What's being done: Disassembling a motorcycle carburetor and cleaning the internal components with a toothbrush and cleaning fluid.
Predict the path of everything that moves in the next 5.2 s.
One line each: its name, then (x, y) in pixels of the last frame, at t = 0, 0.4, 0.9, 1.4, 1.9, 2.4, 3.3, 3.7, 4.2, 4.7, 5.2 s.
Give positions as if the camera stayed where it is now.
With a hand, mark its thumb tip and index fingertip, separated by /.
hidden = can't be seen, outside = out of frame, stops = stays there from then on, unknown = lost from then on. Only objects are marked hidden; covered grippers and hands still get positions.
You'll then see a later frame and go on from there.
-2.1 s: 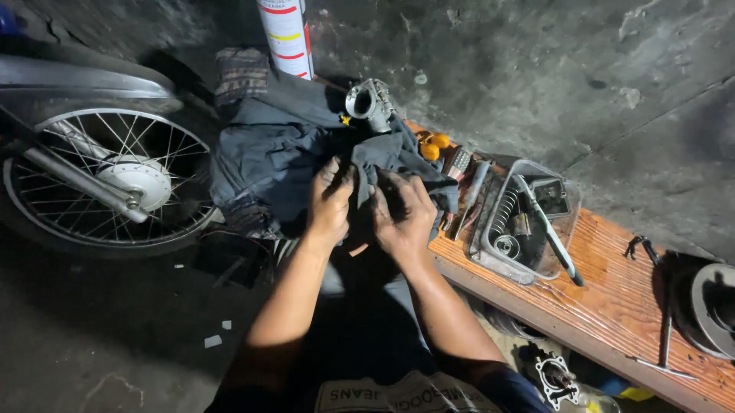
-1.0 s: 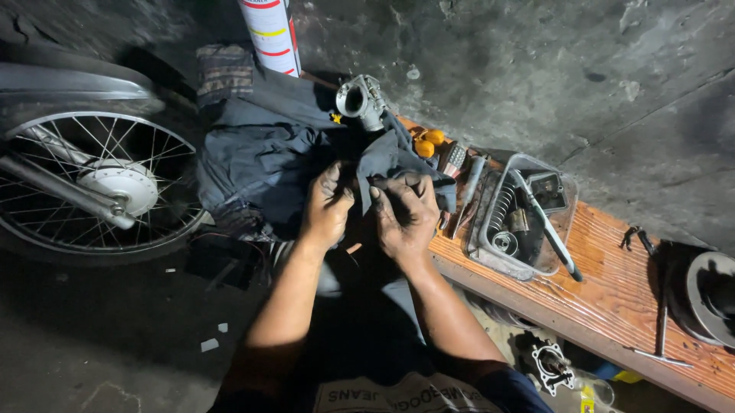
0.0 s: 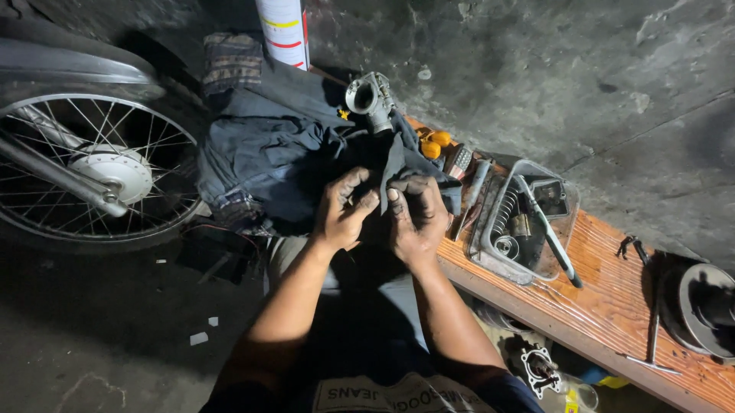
left hand: (380, 188)/(381, 182) (365, 183)/(373, 179) (385, 184)/(382, 184) (375, 178)/(378, 175) (387, 190)/(380, 168) (382, 195)/(392, 183) (369, 189)/(373, 185) (379, 192)/(382, 191) (388, 183)/(394, 187) (397, 185)/(400, 187) (389, 183)/(396, 184)
right hand: (392, 187)/(395, 186) (393, 188)/(393, 187) (393, 187)/(394, 185) (406, 184)/(404, 184) (398, 183)/(400, 180) (412, 183)/(410, 181) (390, 203)/(397, 191) (411, 198)/(401, 192) (403, 195)/(404, 182) (410, 189)/(404, 192) (402, 189)/(406, 187)

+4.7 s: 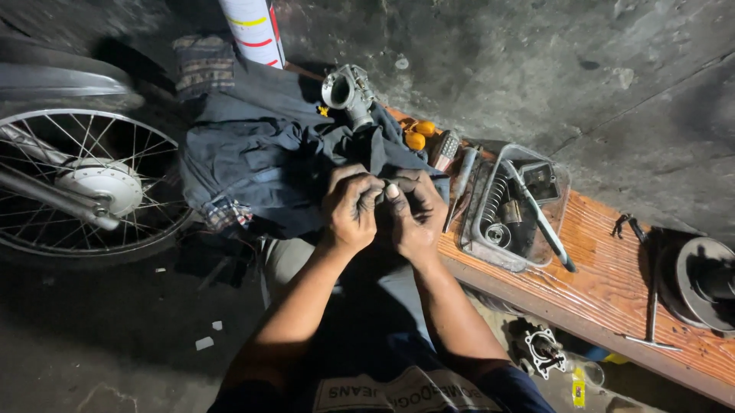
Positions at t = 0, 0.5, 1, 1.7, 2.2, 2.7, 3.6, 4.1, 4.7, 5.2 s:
tiny metal float needle: (384, 181) hidden hidden (381, 181) (383, 183) (377, 183) (387, 183) (379, 182) (369, 180) (373, 195)
left hand: (377, 182)/(380, 183) (369, 180)/(376, 181) (376, 181)/(380, 181) (374, 182)/(375, 180) (376, 184)/(377, 184) (370, 179)/(374, 178) (382, 184)/(381, 178) (376, 183)/(380, 179) (363, 178)/(365, 178) (364, 184)/(367, 182)
right hand: (391, 185)/(386, 188) (384, 185)/(388, 182) (389, 180)/(390, 185) (397, 172)/(392, 186) (393, 176)/(392, 182) (403, 174)/(398, 173) (400, 175)/(390, 189) (390, 176)/(385, 183) (408, 170)/(399, 174) (380, 197)/(387, 184)

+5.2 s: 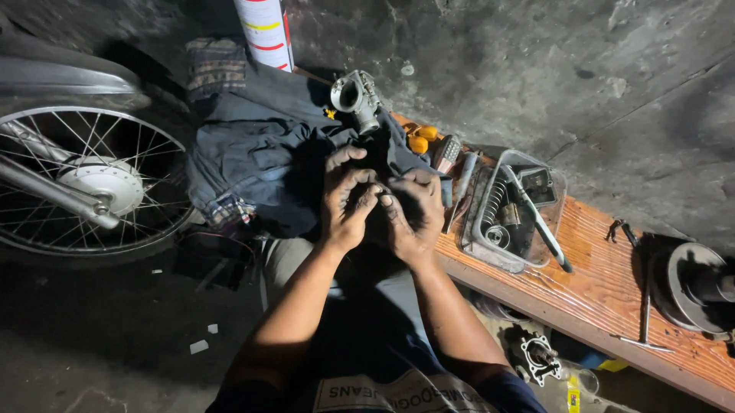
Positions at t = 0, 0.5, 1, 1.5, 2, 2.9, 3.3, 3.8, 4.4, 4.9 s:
silver carburetor body: (356, 98) (356, 98) (356, 98) (356, 98) (357, 91) (412, 164) (410, 166) (407, 168) stops
left hand: (374, 179)/(376, 177) (368, 183)/(377, 182) (390, 224)/(406, 193) (362, 115)/(354, 103) (376, 91)/(336, 74) (408, 184)/(404, 156) (404, 182)/(400, 153) (403, 184)/(400, 154) (403, 185)/(409, 152) (406, 184)/(408, 150)
right hand: (387, 194)/(394, 181) (397, 193)/(399, 188) (407, 175)/(417, 169) (414, 182)/(420, 181) (415, 179)/(421, 180) (455, 176)/(454, 174) (463, 172)/(461, 170) (462, 172)/(457, 170) (424, 176)/(429, 171) (407, 177)/(415, 172)

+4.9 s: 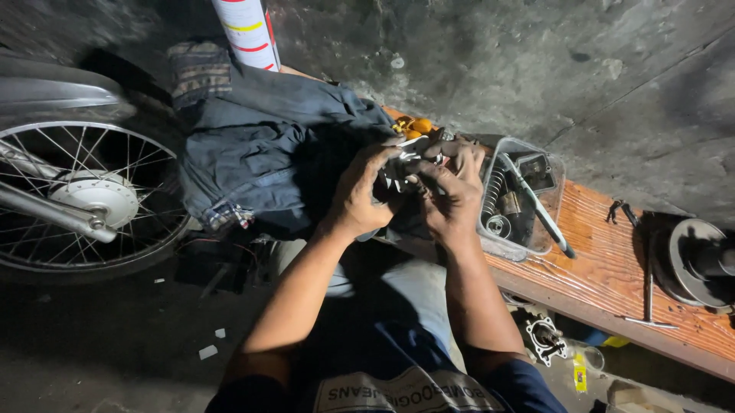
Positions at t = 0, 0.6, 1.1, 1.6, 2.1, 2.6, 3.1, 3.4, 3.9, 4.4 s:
silver carburetor body: (403, 164) (404, 163) (405, 157) (378, 143) (376, 147) (378, 156) (381, 155) (383, 156) (381, 159) (382, 163)
orange carburetor float: (415, 127) (415, 127) (415, 127) (415, 127) (415, 127) (421, 120) (430, 111) (414, 138) (393, 154) (392, 157)
left hand: (406, 182)/(406, 148) (399, 179)/(403, 146) (399, 177)/(391, 142) (395, 172)/(353, 143) (392, 166)/(355, 134) (378, 178)/(362, 141) (375, 177)/(364, 139) (379, 178)/(377, 137) (376, 176)/(376, 136) (381, 180)/(380, 136)
right hand: (407, 175)/(415, 170) (424, 185)/(421, 166) (442, 188)/(444, 171) (528, 166)/(535, 158) (431, 143)/(439, 124) (418, 144)/(424, 124) (416, 124)/(442, 104) (405, 154)/(435, 116) (387, 173)/(406, 133) (389, 176)/(401, 137)

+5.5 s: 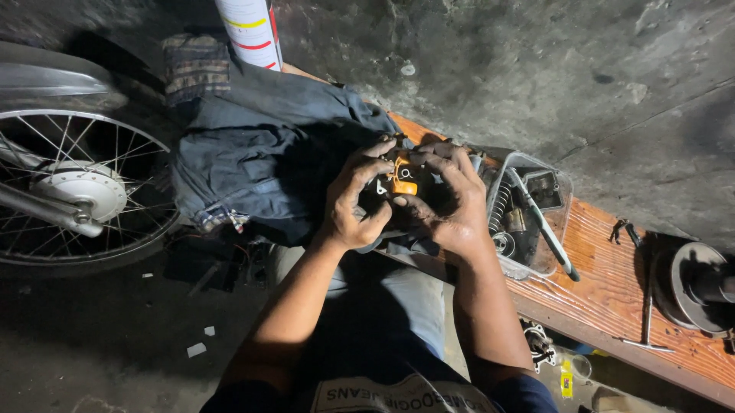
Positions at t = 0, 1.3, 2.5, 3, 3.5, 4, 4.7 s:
silver carburetor body: (392, 178) (392, 175) (403, 165) (413, 168) stops
orange carburetor float: (403, 177) (401, 173) (407, 164) (413, 167) stops
left hand: (389, 194)/(393, 170) (388, 191)/(391, 162) (401, 186)/(381, 147) (411, 193)/(385, 148) (408, 191)/(382, 152) (411, 192)/(387, 151) (412, 189)/(390, 150)
right hand: (396, 196)/(415, 157) (396, 195)/(415, 157) (425, 208)/(453, 167) (564, 261)/(562, 248) (543, 263)/(540, 257) (560, 263)/(559, 269) (550, 252)/(546, 255)

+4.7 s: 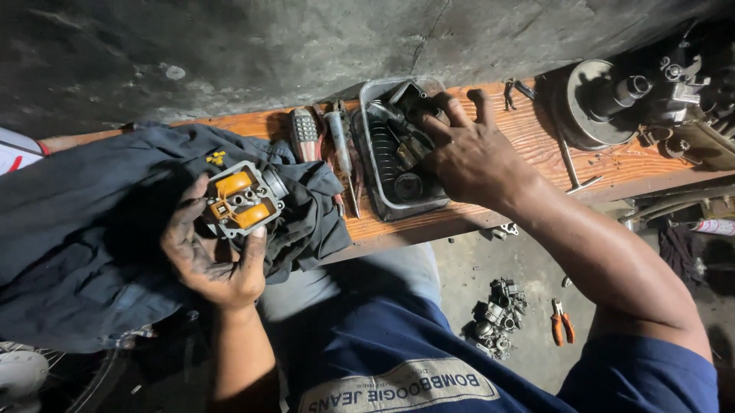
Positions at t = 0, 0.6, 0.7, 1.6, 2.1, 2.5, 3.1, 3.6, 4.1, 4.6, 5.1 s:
silver carburetor body: (243, 200) (245, 199) (245, 199) (259, 178) (310, 167) stops
orange carburetor float: (241, 198) (242, 198) (242, 198) (250, 173) (305, 162) stops
left hand: (262, 220)/(200, 204) (262, 221)/(200, 206) (261, 221)/(200, 206) (273, 206)/(212, 172) (314, 195)/(276, 159) (312, 196)/(270, 159) (312, 195)/(269, 160) (310, 194)/(267, 158) stops
right hand: (449, 172)/(449, 174) (446, 172)/(446, 164) (448, 169)/(448, 165) (467, 153)/(426, 148) (433, 170)/(446, 164) (436, 171)/(445, 164) (453, 183)/(457, 181) (451, 188)/(454, 189) (443, 200)/(449, 200) (452, 216)/(427, 188) (440, 213)/(429, 196)

